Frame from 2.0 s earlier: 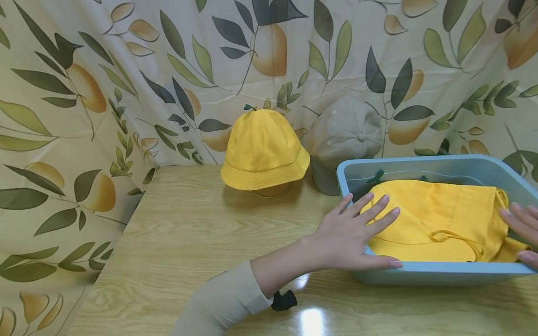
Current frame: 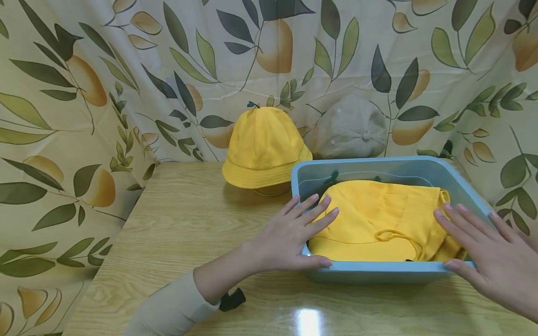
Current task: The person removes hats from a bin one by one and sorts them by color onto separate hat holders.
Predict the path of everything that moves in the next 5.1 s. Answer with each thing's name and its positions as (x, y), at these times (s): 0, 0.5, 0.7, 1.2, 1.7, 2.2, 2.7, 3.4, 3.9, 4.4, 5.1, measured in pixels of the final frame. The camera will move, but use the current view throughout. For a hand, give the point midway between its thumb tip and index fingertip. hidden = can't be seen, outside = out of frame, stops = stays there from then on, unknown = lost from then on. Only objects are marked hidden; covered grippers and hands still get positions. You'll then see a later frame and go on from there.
blue plastic bin: (388, 221) (376, 220) (369, 219) (355, 219) (335, 219) (334, 219) (326, 219) (308, 219) stops
yellow bucket hat: (377, 220) (364, 219) (358, 219) (345, 219) (327, 218) (327, 219) (317, 219) (299, 219) stops
left hand: (342, 237) (329, 234) (322, 232) (306, 232) unknown
right hand: (442, 235) (426, 235) (419, 235) (402, 237) (384, 242) (398, 244) (381, 243) (361, 244) (362, 241) (345, 198) (335, 188)

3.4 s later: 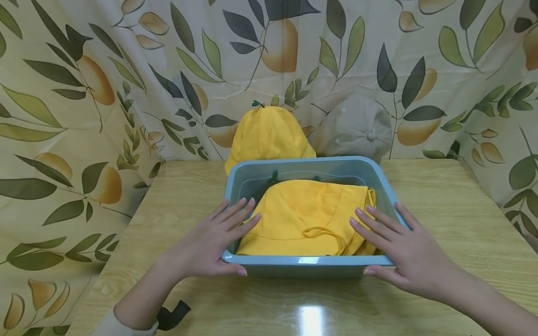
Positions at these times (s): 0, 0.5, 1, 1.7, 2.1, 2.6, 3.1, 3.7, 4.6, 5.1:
yellow bucket hat: (303, 218) (301, 218) (301, 218) (301, 218) (303, 218) (302, 212) (298, 204) (297, 207) (296, 204) (299, 195)
right hand: (365, 244) (366, 241) (349, 198) (339, 187) (349, 185) (344, 191) (329, 177) (320, 181) (321, 188) (335, 173)

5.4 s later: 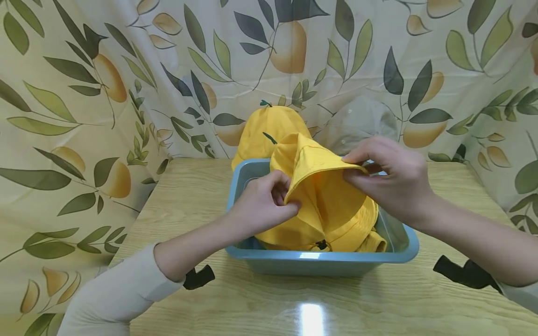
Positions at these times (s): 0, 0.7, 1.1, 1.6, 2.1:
yellow bucket hat: (313, 189) (299, 173) (296, 162) (298, 154) (294, 107)
left hand: (302, 197) (251, 166) (242, 175) (243, 188) (228, 147)
right hand: (354, 165) (364, 170) (371, 162) (384, 153) (383, 117)

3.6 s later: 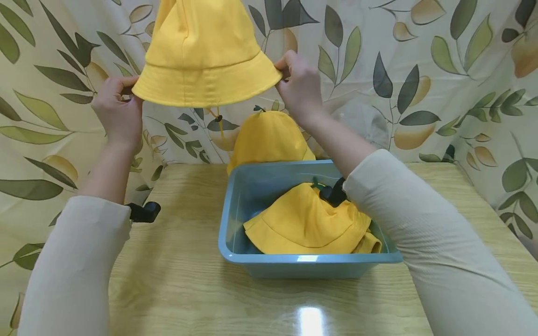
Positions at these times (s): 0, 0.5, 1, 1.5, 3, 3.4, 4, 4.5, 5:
yellow bucket hat: (204, 51) (238, 77) (264, 102) (270, 127) (270, 136) stops
left hand: (151, 79) (195, 109) (225, 129) (233, 151) (243, 168) (252, 197) (254, 223) unknown
right hand: (286, 69) (308, 94) (330, 114) (331, 134) (328, 145) (306, 157) (274, 197) (266, 219) (273, 223)

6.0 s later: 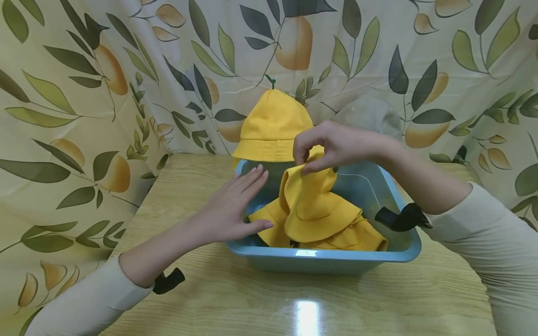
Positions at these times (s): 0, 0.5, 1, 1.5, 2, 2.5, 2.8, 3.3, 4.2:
yellow bucket hat: (314, 199) (315, 183) (315, 151) (320, 181) (317, 178) (310, 171) (307, 171) (319, 136) (301, 73)
left hand: (280, 198) (297, 178) (288, 150) (282, 128) (278, 114) (258, 123) (251, 144) (250, 162) (224, 111)
right hand: (312, 170) (335, 142) (362, 118) (374, 110) (361, 153) (370, 177) (378, 167) (394, 147) (397, 90)

